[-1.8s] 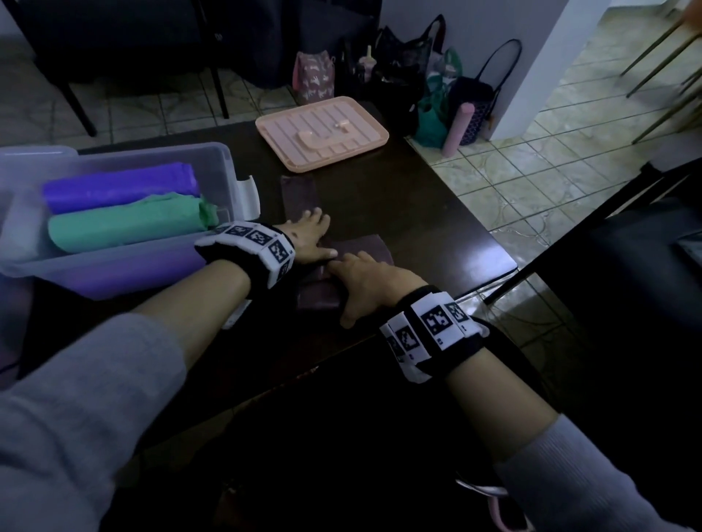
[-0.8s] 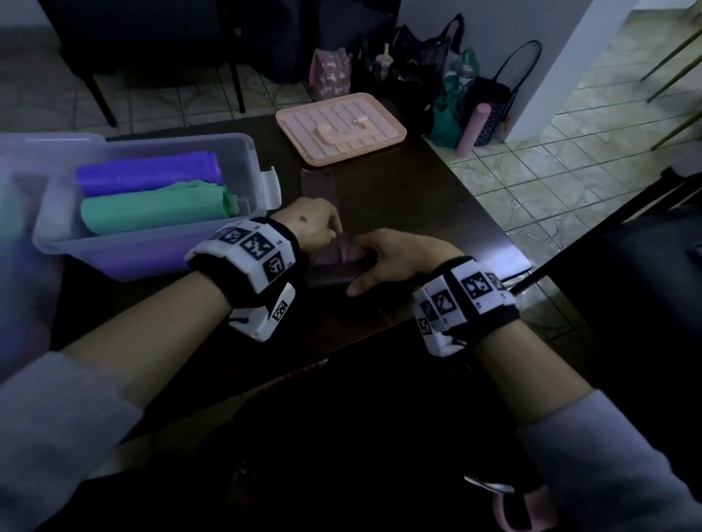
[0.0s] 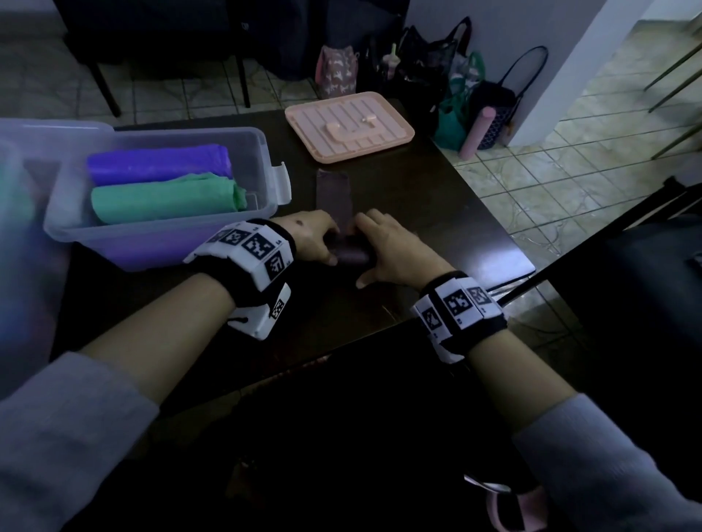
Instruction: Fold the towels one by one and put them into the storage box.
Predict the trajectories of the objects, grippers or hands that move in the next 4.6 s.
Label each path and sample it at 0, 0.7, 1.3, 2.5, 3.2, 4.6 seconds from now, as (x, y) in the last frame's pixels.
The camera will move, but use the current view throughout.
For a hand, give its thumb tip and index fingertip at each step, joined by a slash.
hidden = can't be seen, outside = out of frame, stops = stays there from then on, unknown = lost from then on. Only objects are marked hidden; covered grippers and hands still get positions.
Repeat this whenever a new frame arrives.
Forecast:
dark brown towel: (346, 243) (341, 233) (341, 233) (327, 249) (159, 176) (120, 219)
left hand: (337, 259)/(339, 233) (331, 258)/(339, 235) (325, 253)/(340, 227) (318, 256)/(323, 231) (48, 207)/(89, 226) (41, 229)/(76, 228)
right hand: (358, 287)/(351, 236) (346, 255)/(345, 245) (338, 268)/(344, 229) (326, 277)/(329, 251) (137, 198)/(142, 162) (122, 219)/(118, 206)

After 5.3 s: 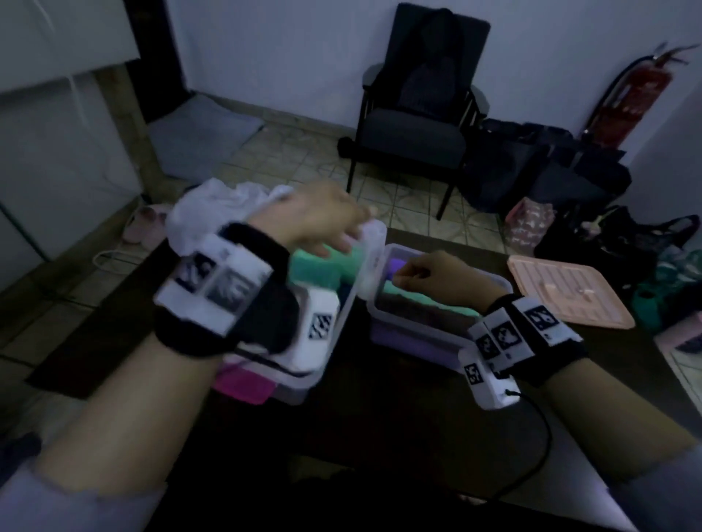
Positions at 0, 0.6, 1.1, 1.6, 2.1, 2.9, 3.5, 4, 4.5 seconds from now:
white plastic bag: (217, 211) (217, 211) (240, 213) (228, 218) (231, 132) (449, 120) outside outside outside
left hand: (367, 201)/(361, 216) (255, 200)/(246, 206) (257, 220)/(252, 219) (254, 231)/(256, 222) (249, 245)/(252, 231) (360, 196)/(355, 184) (540, 417)/(542, 368) (539, 456)/(516, 408) (537, 462)/(516, 412)
right hand: (391, 277)/(394, 279) (262, 144)/(263, 140) (235, 195)/(231, 169) (242, 204)/(249, 198) (257, 124)/(261, 115) (490, 126)/(489, 126) outside outside outside

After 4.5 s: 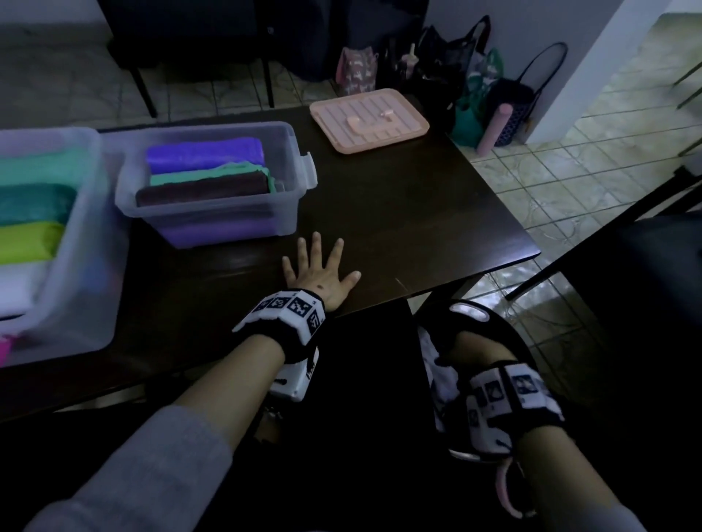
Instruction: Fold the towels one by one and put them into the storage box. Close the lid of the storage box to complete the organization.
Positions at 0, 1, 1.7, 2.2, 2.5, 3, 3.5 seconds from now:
clear lid with pink handle: (49, 142) (49, 142) (99, 158) outside outside outside outside
large clear storage box with pink latches: (49, 241) (49, 241) (49, 241) (49, 241) (49, 241) (49, 241) (49, 268)
left hand: (359, 274)/(339, 244) outside outside outside outside outside outside
right hand: (449, 388)/(459, 389) (50, 95)/(48, 82) (138, 161)/(149, 149) outside outside outside/(1, 150) (48, 126)/(76, 133)

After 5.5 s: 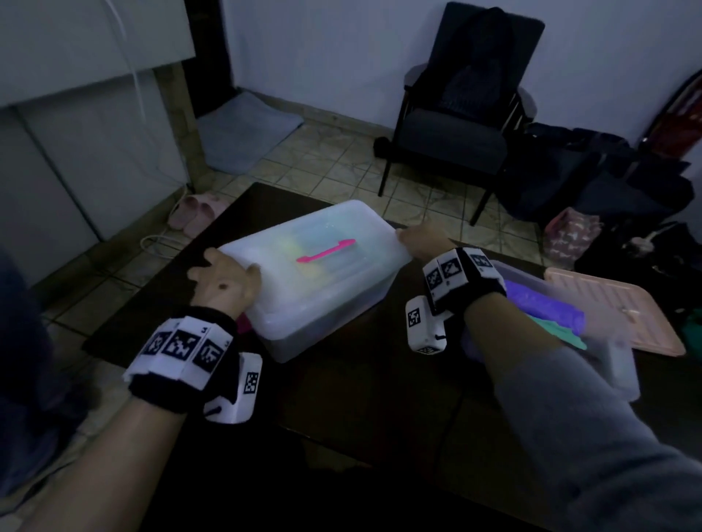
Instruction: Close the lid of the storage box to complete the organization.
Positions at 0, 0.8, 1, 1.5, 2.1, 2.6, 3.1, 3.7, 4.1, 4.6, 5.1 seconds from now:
dark brown towel: (545, 344) (545, 344) (545, 344) (545, 344) (545, 344) (545, 344) (545, 344) (545, 344) (551, 346) (560, 350) (550, 346)
clear lid with pink handle: (316, 263) (339, 260) (339, 261) (338, 262) (339, 262) (351, 266) (352, 265) (348, 259) (326, 259) stops
large clear storage box with pink latches: (324, 302) (348, 307) (340, 304) (338, 306) (344, 308) (335, 308) (335, 306) (337, 303) (323, 305) stops
small clear storage box: (554, 329) (554, 329) (554, 329) (554, 329) (554, 329) (554, 329) (554, 329) (554, 329) (554, 329) (529, 330) (523, 321)
left hand: (252, 264)/(210, 257) (397, 241)/(393, 214) (414, 266)/(405, 240) (415, 271)/(405, 244) (345, 227)/(339, 207) (267, 241)/(242, 268) (265, 238)/(255, 237) (268, 239)/(267, 234) (406, 241)/(410, 212) (567, 319)/(550, 292) (567, 314)/(551, 281)
right hand: (399, 233)/(405, 238) (426, 291)/(441, 300) (421, 293)/(420, 295) (419, 293)/(427, 271) (396, 248)/(415, 225) (294, 249)/(320, 222) (294, 251)/(320, 223) (331, 223)/(338, 216) (466, 245)/(461, 231) (603, 340)/(608, 336) (644, 328)/(680, 337)

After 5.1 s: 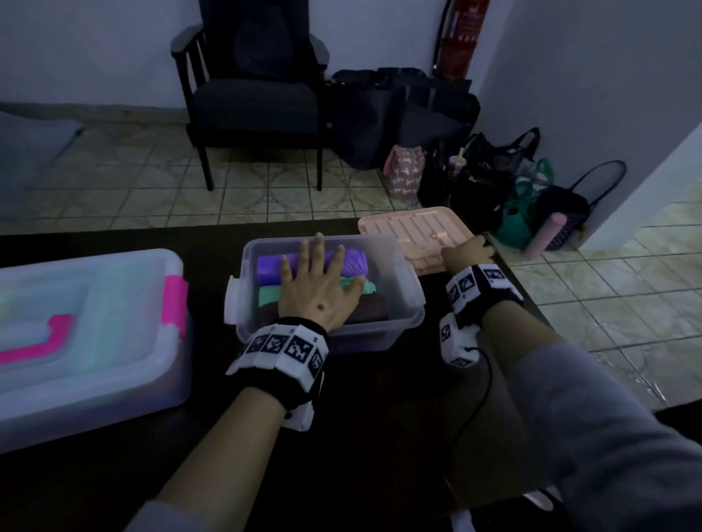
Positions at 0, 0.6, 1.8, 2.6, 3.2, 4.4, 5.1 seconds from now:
small clear storage box: (327, 296) (327, 296) (330, 390) (323, 391) (323, 375) (319, 389) (319, 396)
peach ribbed lid: (420, 237) (421, 244) (329, 322) (324, 326) (325, 317) (329, 322) (331, 324)
left hand: (360, 273)/(341, 240) (362, 280)/(341, 243) (205, 337)/(218, 319) (292, 317)/(280, 275) (333, 315)/(318, 276) (246, 350)/(249, 356) (237, 354)/(241, 333)
right hand: (446, 249)/(476, 245) (457, 264)/(485, 258) (257, 384)/(252, 355) (371, 312)/(387, 280) (371, 299)/(402, 308) (255, 343)/(277, 289) (255, 343)/(277, 289)

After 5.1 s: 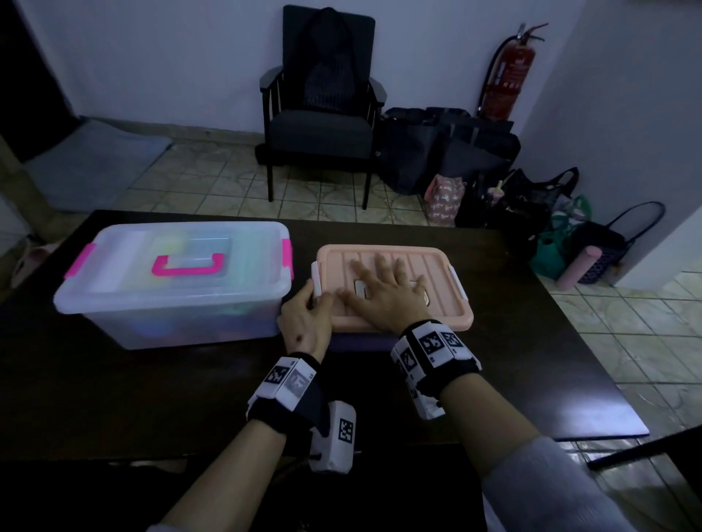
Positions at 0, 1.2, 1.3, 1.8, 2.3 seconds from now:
clear lid with pink handle: (181, 263) (190, 254) (196, 248) (223, 214) (233, 201)
large clear storage box with pink latches: (184, 318) (201, 302) (205, 294) (232, 256) (239, 243)
small clear storage box: (384, 329) (372, 310) (369, 301) (367, 264) (367, 249)
peach ribbed lid: (392, 287) (380, 270) (377, 263) (377, 232) (376, 218)
left hand: (334, 288)/(329, 283) (259, 251)/(234, 231) (262, 245)/(239, 225) (280, 211)/(259, 196) (285, 201)/(267, 186)
right hand: (339, 289)/(354, 258) (326, 273)/(358, 247) (324, 264)/(356, 240) (328, 230)/(357, 213) (330, 218)/(358, 202)

